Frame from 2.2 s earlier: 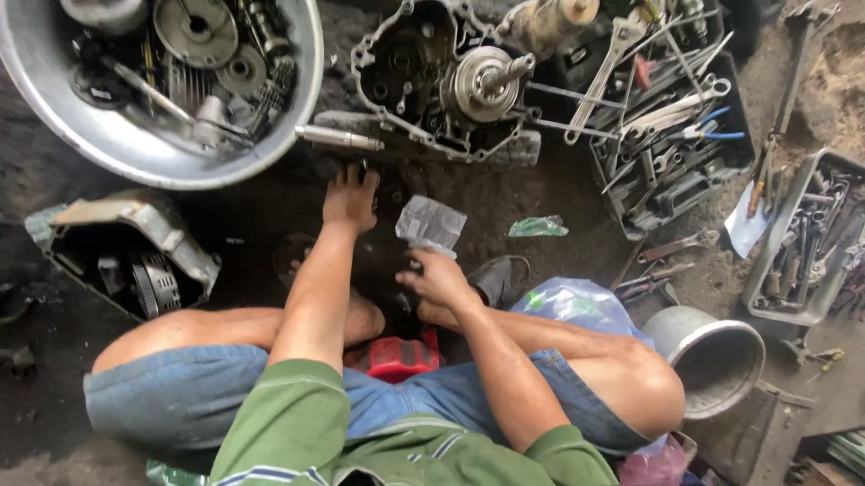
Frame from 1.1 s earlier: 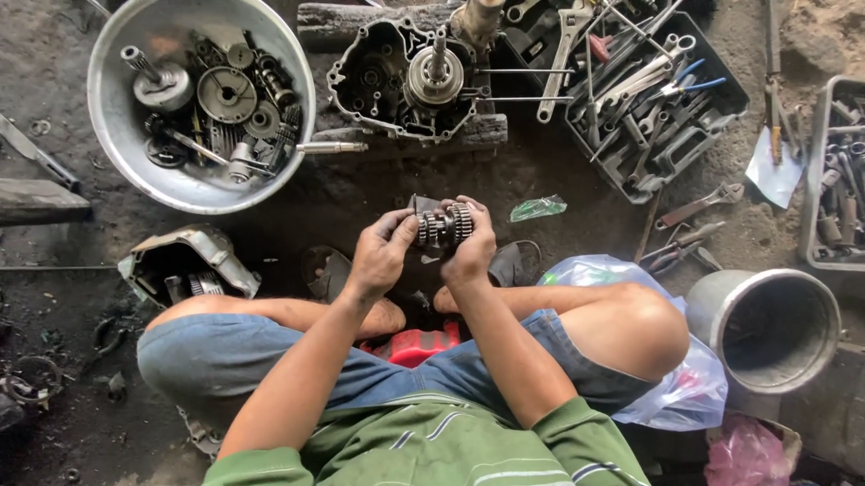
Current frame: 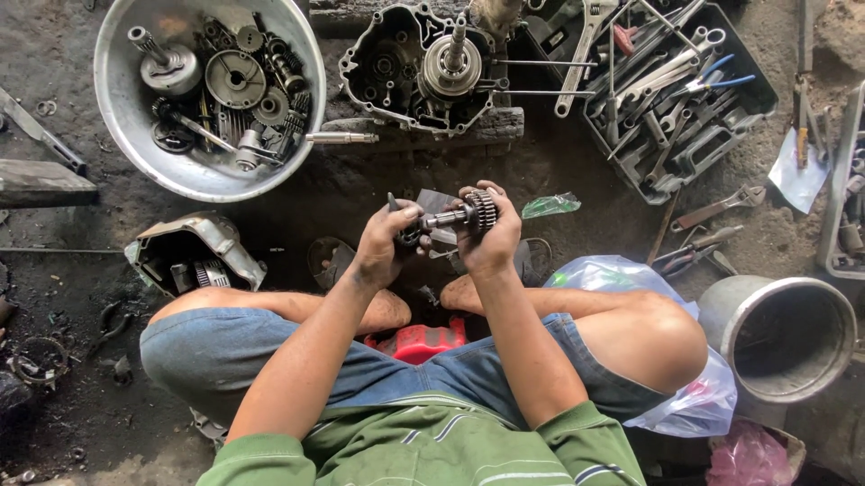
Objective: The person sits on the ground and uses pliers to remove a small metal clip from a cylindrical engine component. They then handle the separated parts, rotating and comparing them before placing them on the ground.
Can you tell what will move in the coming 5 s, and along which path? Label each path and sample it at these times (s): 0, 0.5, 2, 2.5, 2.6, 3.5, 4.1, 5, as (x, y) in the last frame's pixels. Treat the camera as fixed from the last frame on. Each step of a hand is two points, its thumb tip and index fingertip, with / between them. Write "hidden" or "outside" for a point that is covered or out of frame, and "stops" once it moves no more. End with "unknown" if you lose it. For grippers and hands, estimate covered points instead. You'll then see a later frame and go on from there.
splined steel transmission shaft: (456, 216) (452, 230) (740, 248) (749, 256) (744, 254) (569, 221) (422, 240) (375, 209)
small dark steel gear: (408, 234) (408, 220) (423, 214) (419, 210) (421, 212) hidden hidden (422, 193)
large dark steel gear: (482, 212) (463, 218) (777, 250) (795, 254) (787, 251) (598, 219) (447, 231) (454, 239)
steel gear with side lugs: (472, 213) (455, 226) (754, 246) (769, 253) (762, 249) (582, 220) (427, 236) (383, 209)
left hand: (418, 210)/(422, 209) (444, 233)/(432, 220) (431, 225)/(419, 216) (426, 223)/(411, 196) (428, 226)/(416, 200) (476, 196)/(480, 177) (426, 254)/(405, 248) (364, 210)/(365, 216)
right hand: (491, 191)/(484, 186) (467, 192)/(458, 190) (799, 235)/(785, 210) (819, 237)/(800, 212) (810, 229)/(794, 207) (612, 196)/(598, 183) (450, 204)/(435, 198) (463, 212)/(468, 216)

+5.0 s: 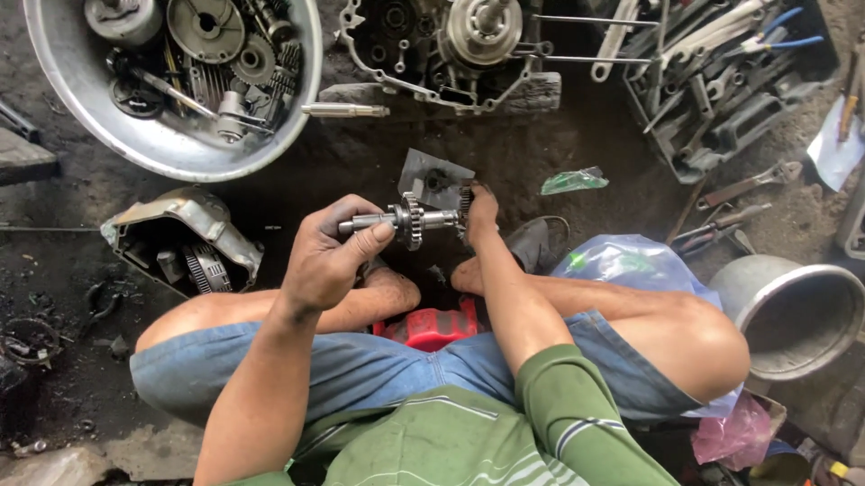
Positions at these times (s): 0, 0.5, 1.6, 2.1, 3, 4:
splined steel transmission shaft: (401, 220) (398, 210) (442, 271) (419, 251) (479, 222) (531, 266)
blue-handled circlip pliers: (764, 39) (764, 39) (764, 39) (764, 39) outside (481, 266)
large dark steel gear: (465, 209) (457, 196) (481, 177) (481, 177) (481, 177) hidden
steel gear with side lugs: (411, 220) (412, 208) (456, 272) (431, 242) (491, 213) (527, 285)
left hand: (389, 223)/(390, 228) (392, 212)/(391, 218) (435, 266)/(431, 275) (434, 263)/(411, 252) (488, 234)/(482, 223) (477, 270)/(476, 254)
right hand: (477, 183)/(480, 185) (471, 182)/(472, 174) (483, 329)/(491, 241) (720, 127)/(739, 109) outside (565, 242)/(501, 267)

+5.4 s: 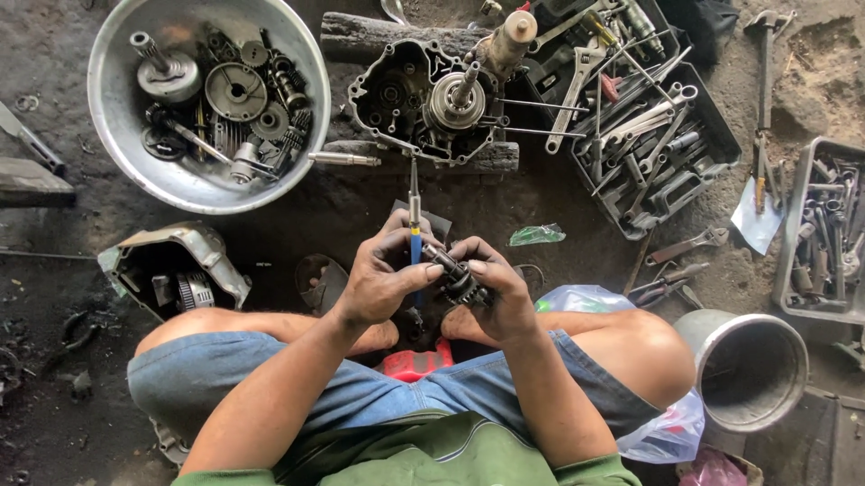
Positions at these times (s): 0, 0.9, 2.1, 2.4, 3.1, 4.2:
splined steel transmission shaft: (454, 273) (477, 266) (448, 262) (452, 262) (482, 259) (480, 275)
blue-handled circlip pliers: (415, 223) (395, 210) (404, 222) (411, 222) (416, 253) (417, 267)
steel gear with side lugs: (464, 283) (490, 272) (462, 265) (468, 266) (500, 261) (496, 276)
left hand: (440, 269)/(441, 248) (421, 249)/(416, 238) (439, 264)/(430, 241) (425, 255)/(422, 240) (410, 269)/(379, 268) (404, 282)/(380, 272)
right hand: (475, 267)/(455, 255) (456, 301)/(503, 241) (459, 285)/(444, 244) (465, 285)/(466, 250) (478, 282)/(494, 245) (479, 284)/(486, 258)

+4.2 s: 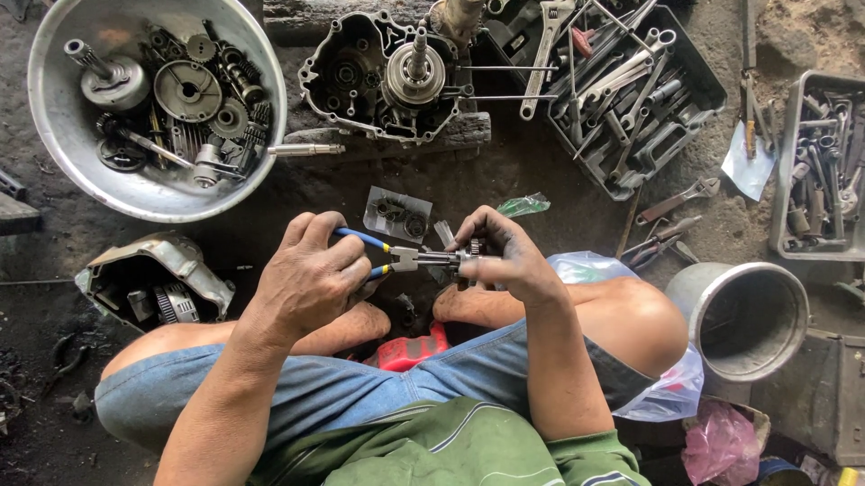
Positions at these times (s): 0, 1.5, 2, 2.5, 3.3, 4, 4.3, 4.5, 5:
splined steel transmission shaft: (458, 259) (459, 214) (428, 219) (439, 239) (440, 244) (452, 225) (443, 244) stops
blue-handled circlip pliers: (393, 258) (393, 246) (412, 244) (432, 254) (434, 260) (443, 247) (438, 257) stops
steel gear with side lugs: (474, 258) (460, 213) (431, 211) (441, 232) (442, 239) (456, 219) (444, 237) stops
left hand: (381, 274)/(355, 266) (393, 273)/(363, 280) (416, 253)/(411, 265) (440, 263)/(436, 272) (443, 276)/(432, 283) (452, 270)/(437, 266) (447, 269)/(442, 273) (446, 266)/(439, 271) (444, 274)/(436, 281)
right hand: (457, 268)/(463, 240) (467, 237)/(451, 186) (431, 219)/(429, 219) (445, 244)/(450, 241) (445, 247)/(449, 248) (454, 230)/(457, 231) (446, 244)/(454, 247) (443, 246)/(451, 248) (442, 247)/(444, 251)

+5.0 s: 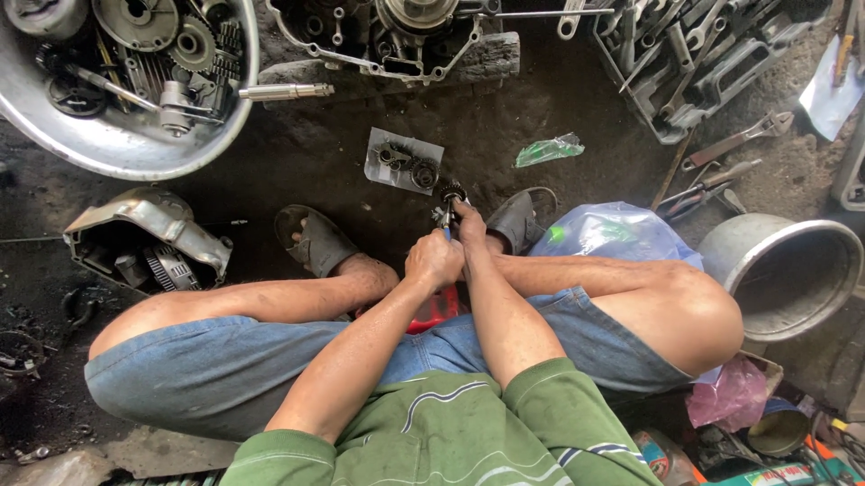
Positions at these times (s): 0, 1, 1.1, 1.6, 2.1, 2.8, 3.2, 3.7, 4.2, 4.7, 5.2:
splined steel transmission shaft: (451, 198) (449, 201) (450, 200) (448, 200) (450, 202) (507, 138) (561, 309) (522, 309) (555, 319) (575, 312) (575, 311)
blue-handled circlip pliers: (445, 224) (436, 228) (438, 227) (434, 234) (436, 227) (456, 191) (477, 336) (454, 331) (475, 324) stops
steel gear with side lugs: (453, 193) (451, 195) (453, 195) (449, 194) (452, 197) (512, 132) (574, 308) (530, 306) (566, 318) (580, 313) (582, 312)
left hand: (453, 243)/(445, 246) (442, 224)/(448, 236) (443, 226)/(449, 237) (438, 223)/(442, 234) (439, 229)/(444, 241) (448, 250)/(436, 247) (457, 416)/(436, 413) (430, 401)/(415, 401) (445, 377)/(440, 359) (442, 375)/(438, 361) (455, 385)/(445, 362)
right hand: (452, 198)/(454, 201) (442, 197)/(454, 192) (447, 197)/(459, 192) (443, 199)/(454, 193) (445, 202)/(454, 196) (485, 175)/(501, 158) (553, 344)/(532, 293) (512, 333)/(499, 307) (542, 339)/(530, 305) (542, 334)/(540, 291) (562, 319)/(540, 298)

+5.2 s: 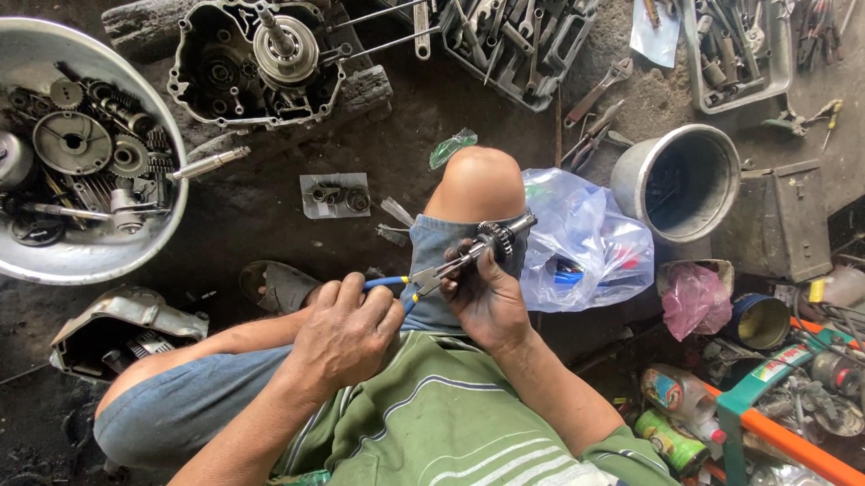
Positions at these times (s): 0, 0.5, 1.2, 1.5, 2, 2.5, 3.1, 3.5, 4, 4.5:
splined steel transmission shaft: (492, 240) (496, 235) (467, 259) (369, 254) (276, 217) (194, 242) (212, 234) (235, 217) (189, 214) (220, 211)
blue-handled circlip pliers: (416, 283) (371, 273) (319, 222) (320, 230) (321, 243) stops
steel gear with side lugs: (497, 239) (497, 237) (465, 268) (369, 262) (293, 217) (217, 248) (235, 239) (308, 206) (365, 198) hidden
left hand: (402, 319)/(392, 308) (369, 311)/(357, 312) (344, 227)/(322, 230) (324, 201)/(357, 201) (245, 203)/(259, 206) (143, 223)/(196, 220) (162, 217)/(213, 214) (203, 204)/(227, 205) (149, 206)/(184, 201) (186, 202)/(211, 199)
right hand: (484, 250)/(463, 241) (482, 247)/(464, 239) (451, 290)/(440, 279) (367, 302)/(369, 295) (330, 233)/(326, 225) (354, 210)/(365, 205) (328, 150)/(318, 145) (289, 243)/(278, 189) (365, 215)/(368, 187) (321, 195)/(337, 166)

